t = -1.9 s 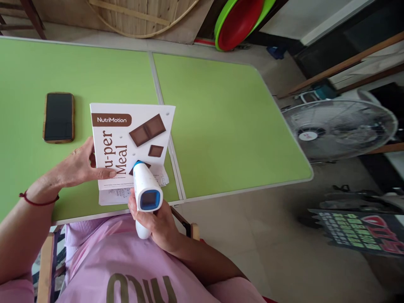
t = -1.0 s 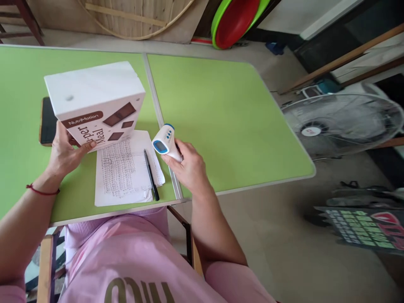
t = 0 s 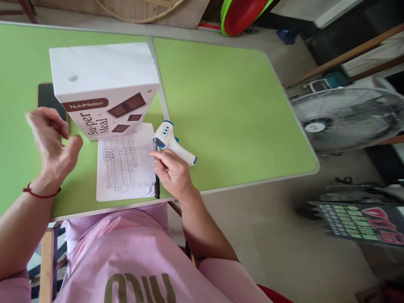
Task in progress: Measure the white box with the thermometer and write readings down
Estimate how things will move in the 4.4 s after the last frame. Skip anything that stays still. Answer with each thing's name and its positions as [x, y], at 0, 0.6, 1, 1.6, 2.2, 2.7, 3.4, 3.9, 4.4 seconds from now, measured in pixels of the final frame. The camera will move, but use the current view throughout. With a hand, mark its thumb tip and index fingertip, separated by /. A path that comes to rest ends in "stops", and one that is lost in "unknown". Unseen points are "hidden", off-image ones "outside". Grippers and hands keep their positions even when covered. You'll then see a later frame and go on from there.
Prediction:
black pen: [157, 170] [181, 181] [173, 182] stops
left hand: [82, 136]/[58, 124] [132, 188]/[138, 180] [133, 187]/[136, 174] stops
right hand: [156, 160]/[146, 156] [161, 166]/[147, 164] [145, 172]/[146, 176] [144, 172]/[144, 176] [145, 171]/[146, 176] stops

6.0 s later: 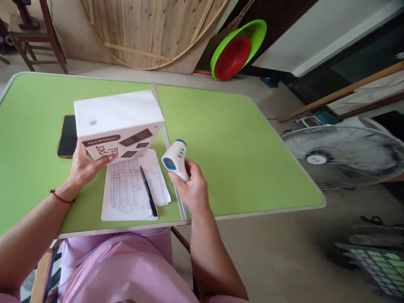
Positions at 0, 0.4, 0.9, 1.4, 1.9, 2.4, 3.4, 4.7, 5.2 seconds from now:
white Super Meal box: [119, 126] [132, 161] [128, 159] [131, 159] [131, 158] [111, 127] [116, 123] stops
white and blue infrared thermometer: [176, 160] [150, 225] [147, 210] [146, 211] [147, 211] [177, 164] [176, 168] stops
black pen: [148, 191] [148, 191] [148, 191] [148, 191] [148, 191] [148, 191] [163, 179] [177, 204] [176, 205]
left hand: [113, 159]/[95, 134] [117, 174]/[112, 161] [118, 173]/[114, 156] [118, 174]/[115, 161] [119, 176]/[111, 159] [109, 156]/[95, 134] unknown
right hand: [169, 172]/[177, 162] [134, 257]/[136, 241] [132, 229]/[138, 225] [131, 230]/[135, 229] [132, 229]/[134, 228] [173, 173]/[182, 160] [164, 182]/[155, 171] [152, 195]/[153, 199] [152, 196]/[153, 201]

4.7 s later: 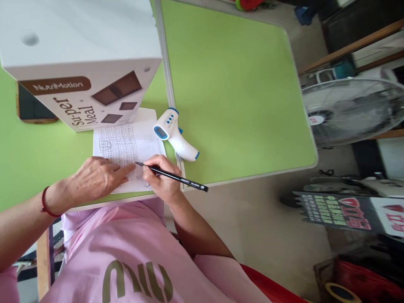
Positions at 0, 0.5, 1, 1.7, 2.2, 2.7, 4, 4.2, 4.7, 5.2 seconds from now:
white and blue infrared thermometer: [174, 135] [174, 135] [174, 135] [174, 135] [174, 135] [174, 135] [174, 135] [174, 135] [174, 135] [164, 130]
black pen: [172, 176] [171, 177] [173, 176] [171, 177] [171, 177] [176, 177] [173, 176] [172, 177] [155, 167] [146, 164]
left hand: [126, 176]/[132, 166] [126, 176]/[131, 167] [126, 175]/[131, 168] [125, 176]/[129, 167] [125, 177]/[130, 167] [124, 176]/[129, 167] [124, 177]/[130, 166] [123, 177]/[130, 166] [84, 139]/[103, 140] [93, 123]/[93, 110]
right hand: [145, 166]/[146, 171] [144, 168]/[145, 172] [146, 165]/[147, 170] [145, 168]/[146, 172] [146, 166]/[147, 171] [149, 166]/[150, 171] [147, 166]/[148, 171] [146, 166]/[147, 171] [151, 154]/[138, 149] [160, 144]/[169, 124]

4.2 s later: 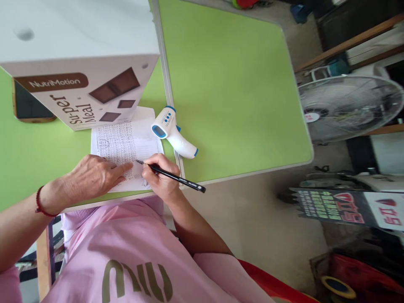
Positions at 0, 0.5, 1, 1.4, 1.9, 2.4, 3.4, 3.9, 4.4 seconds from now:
white Super Meal box: [81, 59] [81, 59] [79, 69] [59, 46] [99, 112] [103, 116] [106, 113] [104, 112] [83, 81]
white and blue infrared thermometer: [172, 132] [172, 132] [162, 129] [175, 136] [130, 186] [128, 183] [128, 182] [128, 182] [169, 128]
black pen: [171, 175] [154, 165] [144, 163] stops
left hand: [122, 175]/[129, 165] [82, 138]/[101, 139] [91, 122]/[91, 109] [73, 117]/[54, 85] [85, 136]/[82, 114] [91, 137]/[84, 120] [94, 139]/[81, 118] [93, 137]/[82, 117] [88, 137]/[61, 91]
right hand: [145, 164]/[146, 169] [149, 153]/[137, 148] [159, 143]/[167, 122] [158, 153]/[170, 136] [111, 218]/[120, 201] [111, 206]/[118, 198] [109, 204]/[117, 197] [108, 203]/[117, 191] [160, 146]/[169, 129]

